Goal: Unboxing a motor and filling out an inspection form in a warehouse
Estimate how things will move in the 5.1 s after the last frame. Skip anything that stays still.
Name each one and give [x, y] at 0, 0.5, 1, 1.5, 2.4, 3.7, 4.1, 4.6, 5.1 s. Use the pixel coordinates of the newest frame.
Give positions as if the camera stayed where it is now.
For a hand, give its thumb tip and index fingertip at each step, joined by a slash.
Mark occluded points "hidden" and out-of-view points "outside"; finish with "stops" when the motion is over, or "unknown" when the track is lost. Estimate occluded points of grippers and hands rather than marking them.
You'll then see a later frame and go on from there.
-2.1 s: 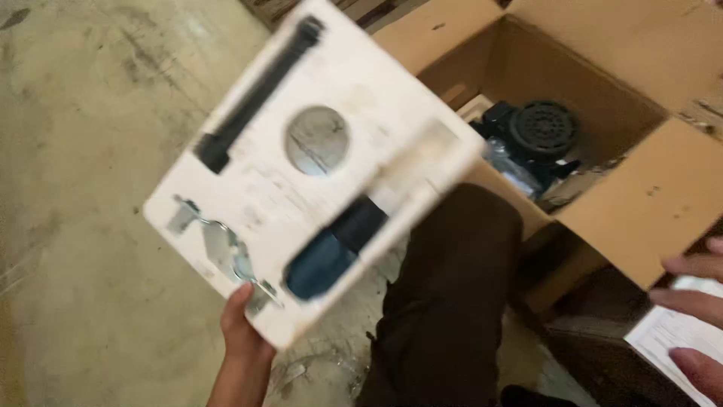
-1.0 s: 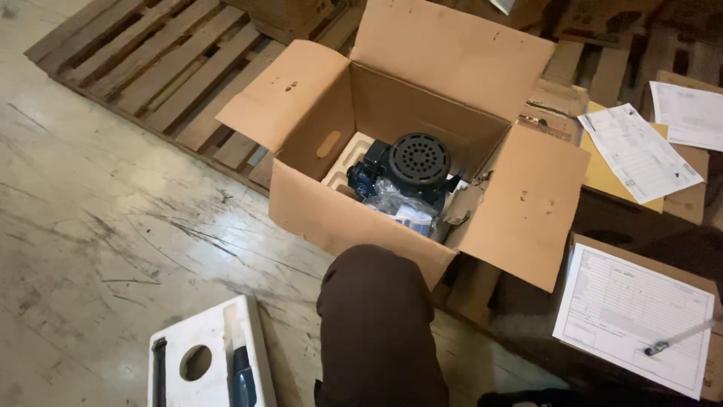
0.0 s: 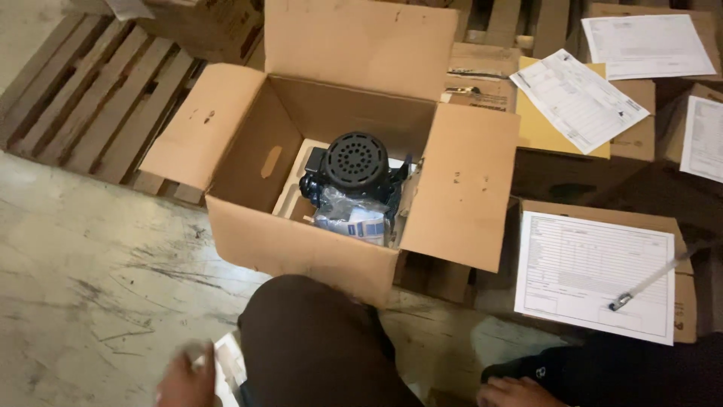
plastic bag with blue and white manuals: [352, 217] [371, 227] [367, 217] [370, 112] [508, 268] [484, 235] [494, 237] [552, 253] [554, 265]
left hand: [198, 325]/[189, 337] [359, 227]/[372, 214] [364, 201]/[362, 201] [342, 188]/[318, 174] [454, 249]/[447, 231] [461, 267]/[445, 230] [477, 273]/[459, 236] [476, 268]/[481, 271] [486, 283]/[490, 283]
right hand: outside outside/[492, 395] [492, 405]/[488, 390] [634, 369]/[583, 319] [560, 289]/[573, 241] [550, 285]/[556, 247] [551, 317]/[551, 246] [572, 290]/[568, 252] [576, 296]/[568, 258]

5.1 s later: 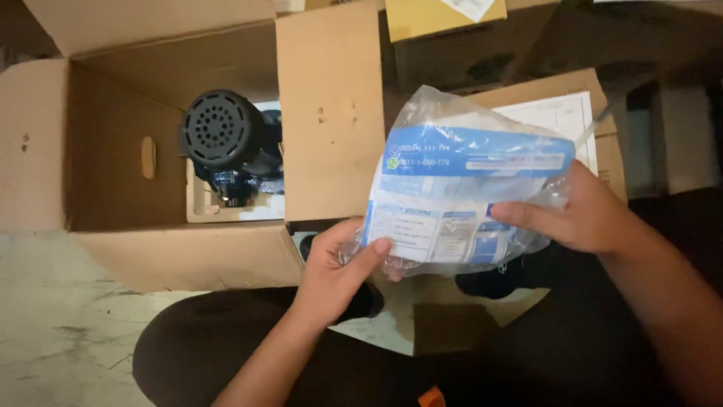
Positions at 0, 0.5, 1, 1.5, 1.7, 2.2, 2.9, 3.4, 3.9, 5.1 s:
plastic bag with blue and white manuals: [465, 190] [462, 185] [457, 185] [470, 197] [505, 305] [396, 247] hidden hidden [395, 246] [546, 165]
dark blue pump motor: [226, 140] [226, 140] [226, 140] [226, 140] [226, 140] [226, 140] [215, 151] [231, 147] stops
left hand: [387, 243]/[398, 236] [400, 251]/[401, 232] [393, 242]/[396, 227] [412, 265]/[402, 246] [384, 324]/[400, 315] [355, 241]/[355, 231] [340, 234]/[327, 234] [296, 234]/[292, 223] [222, 302]/[236, 302] [92, 237]/[88, 260]
right hand: [500, 215]/[487, 171] [490, 212]/[476, 172] [484, 215]/[470, 175] [494, 225]/[484, 187] [537, 249]/[512, 229] [208, 185]/[180, 121] [211, 170]/[193, 109] [193, 124]/[184, 94] [384, 149]/[308, 156] [574, 171]/[645, 101]

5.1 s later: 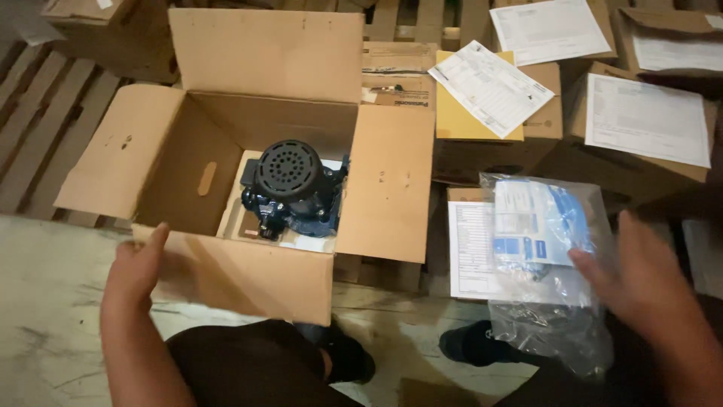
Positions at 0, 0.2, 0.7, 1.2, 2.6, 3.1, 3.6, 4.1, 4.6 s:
plastic bag with blue and white manuals: [544, 254] [541, 233] stops
large open cardboard box: [258, 181] [261, 179] [270, 181] [279, 178] [261, 187] [266, 189] [254, 204] [240, 228] [245, 244]
dark blue pump motor: [290, 183] [290, 183] [291, 180] [296, 182] [272, 192] [277, 197] [274, 210] [286, 227] [290, 239]
left hand: [164, 226]/[139, 248] [188, 217]/[162, 218] [191, 223]/[153, 217] [186, 209]/[163, 200] [174, 164]/[143, 140] [185, 183]/[170, 178] [159, 204]/[153, 201] [150, 233]/[141, 231] [153, 251]/[144, 255]
right hand: [574, 254]/[625, 213] [497, 208]/[512, 172] [363, 173]/[356, 169] [353, 194]/[357, 193] [329, 167]/[338, 118] [326, 168]/[329, 122] [344, 208]/[339, 160] [355, 241]/[351, 197] [367, 261]/[365, 219]

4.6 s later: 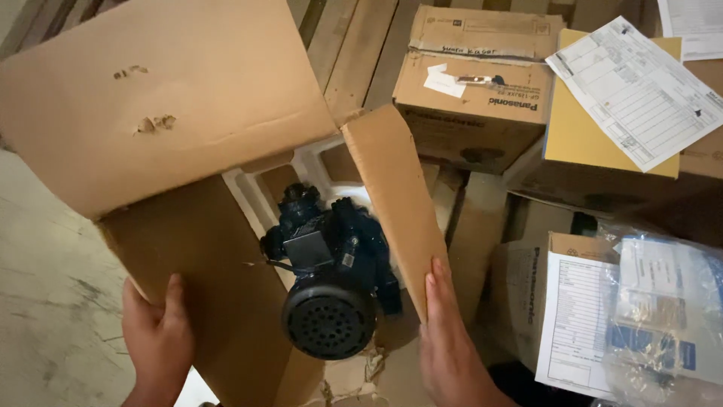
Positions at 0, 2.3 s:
dark blue pump motor: [330, 283] [326, 253]
left hand: [173, 277]/[164, 279] [273, 260]/[235, 232]

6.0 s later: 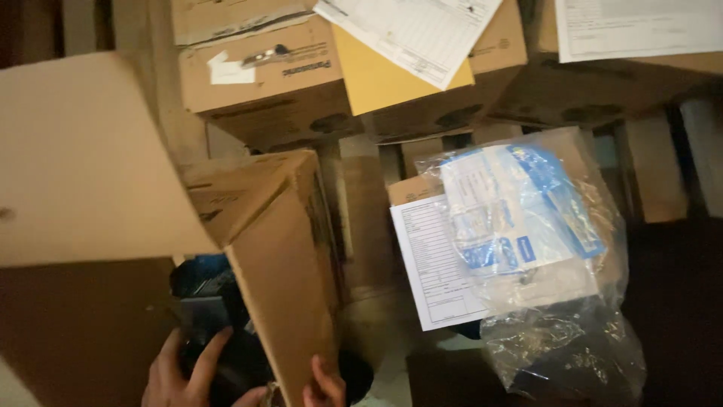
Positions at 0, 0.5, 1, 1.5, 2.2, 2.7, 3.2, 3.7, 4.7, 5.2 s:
large open cardboard box: [181, 288] [190, 351] [205, 336] [202, 335] [184, 293] [163, 299] [163, 299] [190, 254] [197, 245] [166, 261]
dark blue pump motor: [215, 322] [227, 349] [240, 340] [227, 336] [205, 314] [190, 316] [182, 306] [207, 251] [231, 237] [228, 239]
left hand: [268, 384]/[228, 330] [34, 377]/outside [100, 368]/[98, 352] [98, 362]/[83, 330] [105, 333]/[98, 314] [92, 392]/[107, 355] [133, 394]/[146, 369] [212, 346]/[219, 337] [234, 318]/[233, 312] [201, 325]/[202, 320]
right hand: [312, 385]/[319, 358] outside/[328, 374] outside/[324, 373] [316, 386]/[303, 333] [287, 315]/[261, 239] [278, 279]/[261, 251] [233, 221]/[217, 197] [221, 132]/[205, 127] [243, 193]/[229, 178] [240, 221]/[230, 198]

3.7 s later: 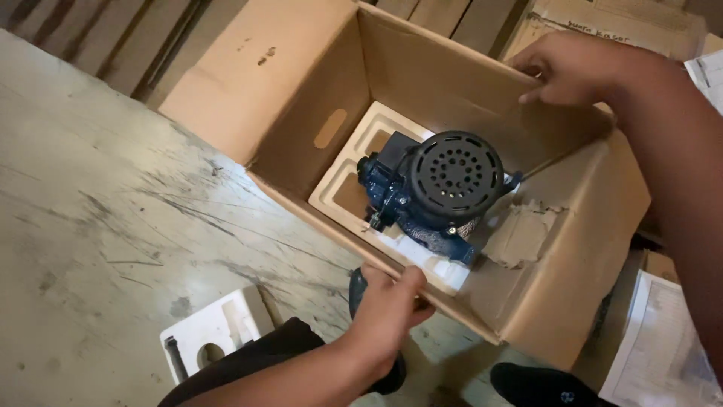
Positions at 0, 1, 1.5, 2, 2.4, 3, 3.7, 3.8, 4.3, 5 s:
large open cardboard box: [424, 181] [417, 176] [410, 174] [399, 169] [402, 170] [400, 174] [418, 182] [420, 182] [407, 175] [409, 173]
dark blue pump motor: [441, 189] [440, 188] [438, 188] [419, 190] [412, 190] [420, 193] stops
left hand: [413, 269]/[400, 263] [412, 255]/[405, 250] [408, 244]/[400, 240] [406, 245]/[397, 244] [414, 247]/[404, 248] [414, 243]/[397, 237] [412, 290]/[377, 272] [410, 291]/[381, 275] [405, 262]/[397, 260] [404, 263]/[400, 266]
right hand: [523, 104]/[505, 90] [497, 164]/[480, 142] [480, 184]/[469, 158] [439, 180]/[433, 154] [359, 157]/[365, 130] [374, 161]/[388, 137] [375, 161]/[382, 150] [373, 156]/[380, 146] [378, 150]/[385, 142] [383, 140]/[383, 130]

